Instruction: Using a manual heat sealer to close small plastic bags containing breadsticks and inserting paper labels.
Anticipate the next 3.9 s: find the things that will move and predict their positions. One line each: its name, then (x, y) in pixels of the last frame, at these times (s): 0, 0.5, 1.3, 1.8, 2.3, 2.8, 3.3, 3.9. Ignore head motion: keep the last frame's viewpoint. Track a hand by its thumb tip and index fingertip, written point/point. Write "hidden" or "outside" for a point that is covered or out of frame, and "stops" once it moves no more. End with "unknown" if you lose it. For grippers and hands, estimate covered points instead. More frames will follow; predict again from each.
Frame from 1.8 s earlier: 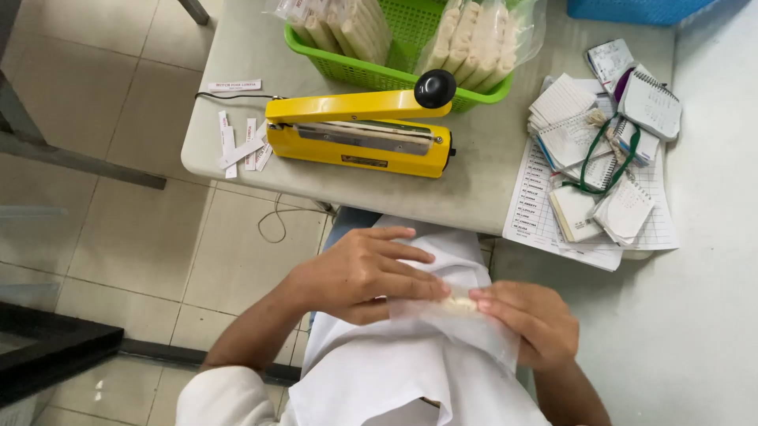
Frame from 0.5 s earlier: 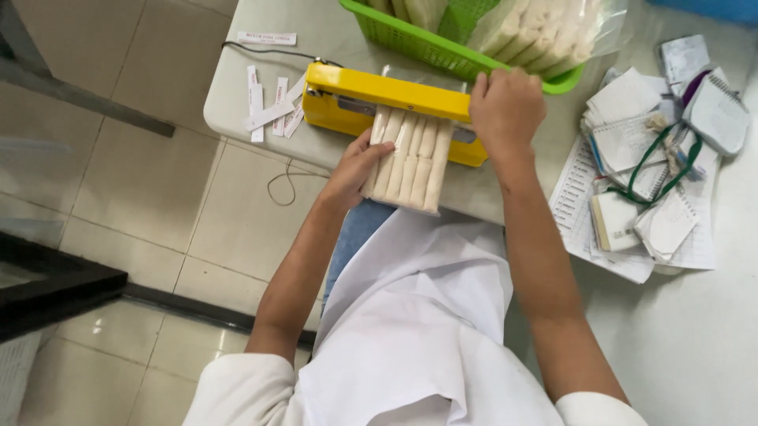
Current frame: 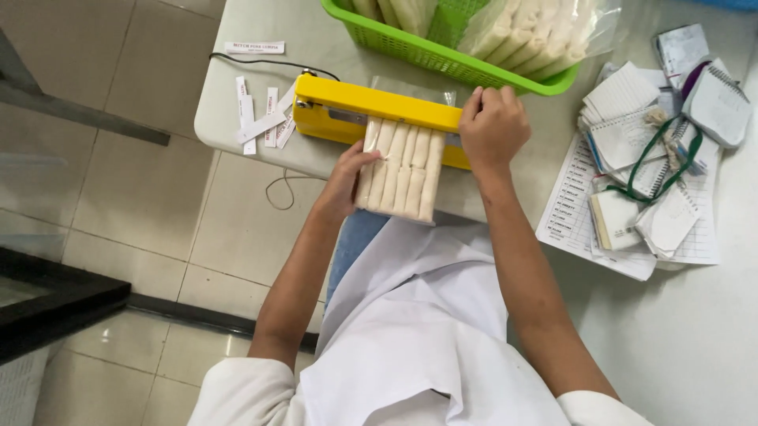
yellow heat sealer with black-knobbed lever: (383, 109) (388, 113) (401, 103) stops
clear bag of breadsticks: (402, 167) (401, 166) (451, 182) (458, 185) (451, 183) (452, 184) (454, 189) (471, 196)
white paper label strip: (262, 127) (262, 127) (262, 127) (248, 121) (435, 186) (469, 181) (513, 190) (543, 200)
left hand: (381, 153)/(382, 138) (392, 162)/(386, 134) (275, 131)/(275, 124) (243, 106)/(246, 101) (427, 153)/(423, 141) (427, 146)/(436, 140) (458, 163)/(469, 153) (471, 167)/(472, 163)
right hand: (482, 93)/(480, 115) (474, 89)/(484, 102) (481, 185)/(486, 178) (493, 185)/(496, 178) (482, 179)/(488, 176) (479, 186)/(486, 179) (476, 184)/(488, 170) (481, 177)/(483, 160)

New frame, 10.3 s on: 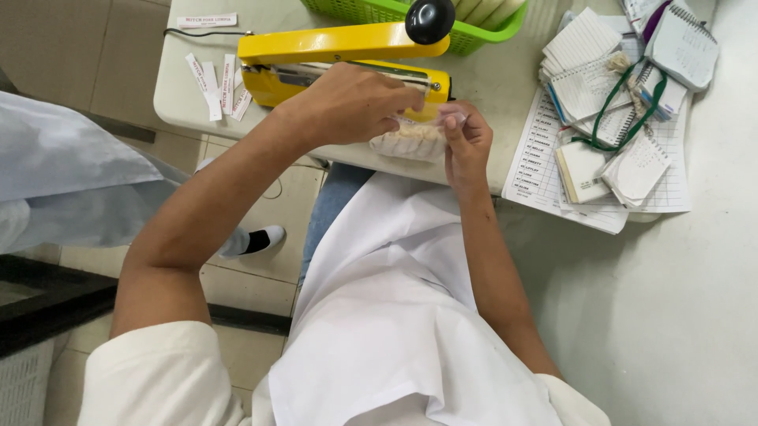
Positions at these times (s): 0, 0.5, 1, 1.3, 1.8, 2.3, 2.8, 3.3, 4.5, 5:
clear bag of breadsticks: (410, 140) (410, 138) (417, 141) (415, 141) (396, 154) (364, 138) (367, 142) (363, 137) outside outside
white paper label strip: (424, 123) (424, 123) (427, 127) (409, 126) (407, 99) (365, 77) (367, 85) (364, 81) hidden hidden
left hand: (394, 120)/(407, 110) (401, 122)/(400, 113) (400, 137)/(414, 127) (398, 139)/(405, 98) (389, 146)/(390, 135) (349, 118)/(354, 114) (352, 125)/(356, 118) (345, 114)/(357, 115) outside unknown
right hand: (449, 119)/(443, 112) (455, 117)/(440, 113) (455, 116)/(450, 106) (458, 115)/(452, 105) (443, 80)/(447, 77) outside/(420, 6) (428, 40)/(442, 66) (425, 20)/(434, 48) (536, 205)/(534, 201) (542, 194)/(539, 189)

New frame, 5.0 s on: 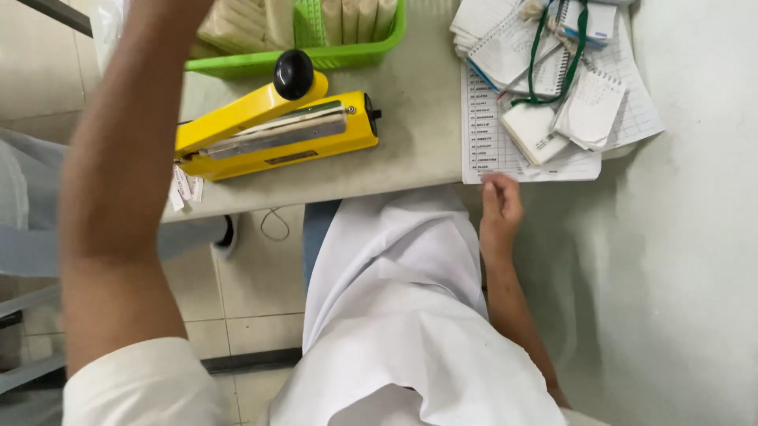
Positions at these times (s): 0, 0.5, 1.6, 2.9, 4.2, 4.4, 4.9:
clear bag of breadsticks: hidden (530, 222) (591, 286) (368, 165) (387, 255) (395, 207) (311, 178)
right hand: (493, 183)/(489, 178) (536, 255)/(549, 208) (600, 306)/(609, 301) (377, 178)/(381, 170) (431, 242)/(434, 230) (428, 146)/(428, 151) (324, 95)/(331, 94)

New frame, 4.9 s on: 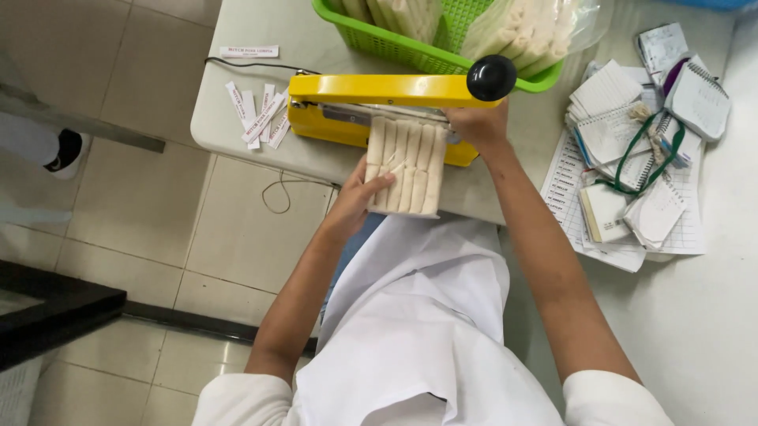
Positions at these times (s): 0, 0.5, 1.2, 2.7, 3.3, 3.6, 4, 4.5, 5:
clear bag of breadsticks: (406, 164) (403, 162) (400, 166) (523, 323) (452, 173) (453, 160) (459, 163) (453, 169) (452, 170)
white paper label strip: (265, 118) (265, 118) (265, 118) (265, 118) (265, 118) (265, 118) (263, 102) (395, 115) (475, 148)
left hand: (391, 176)/(388, 152) (387, 167)/(384, 147) (367, 149)/(377, 134) (478, 369)/(529, 310) (425, 192)/(428, 173) (373, 143)/(366, 125) (257, 121)/(245, 113) (361, 111)/(362, 108) (456, 130)/(456, 128)
right hand: (449, 95)/(458, 98) (457, 67)/(476, 105) (468, 84)/(471, 111) unknown

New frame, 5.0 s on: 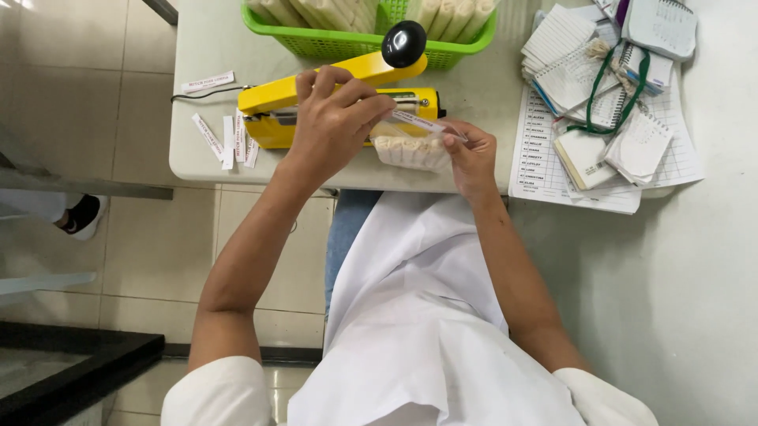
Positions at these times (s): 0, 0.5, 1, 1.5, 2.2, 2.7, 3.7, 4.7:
clear bag of breadsticks: (411, 150) (419, 149) (420, 146) (413, 152) (407, 156) (407, 156) (369, 168) (367, 165)
white paper label strip: (415, 121) (425, 132) (425, 134) (409, 140) (408, 144) (407, 143) (362, 113) (358, 114)
left hand: (392, 108)/(390, 106) (406, 158)/(416, 122) (408, 145)/(410, 123) (408, 170)/(402, 151) (393, 146)/(394, 131) (393, 153)/(388, 147) (352, 151)/(360, 149) (352, 145)/(353, 140)
right hand: (447, 138)/(440, 125) (449, 136)/(439, 125) (458, 119)/(440, 122) (465, 123)/(444, 127) (451, 128)/(432, 126) (450, 127)/(430, 127) (415, 43)/(418, 46) (404, 61)/(416, 80)

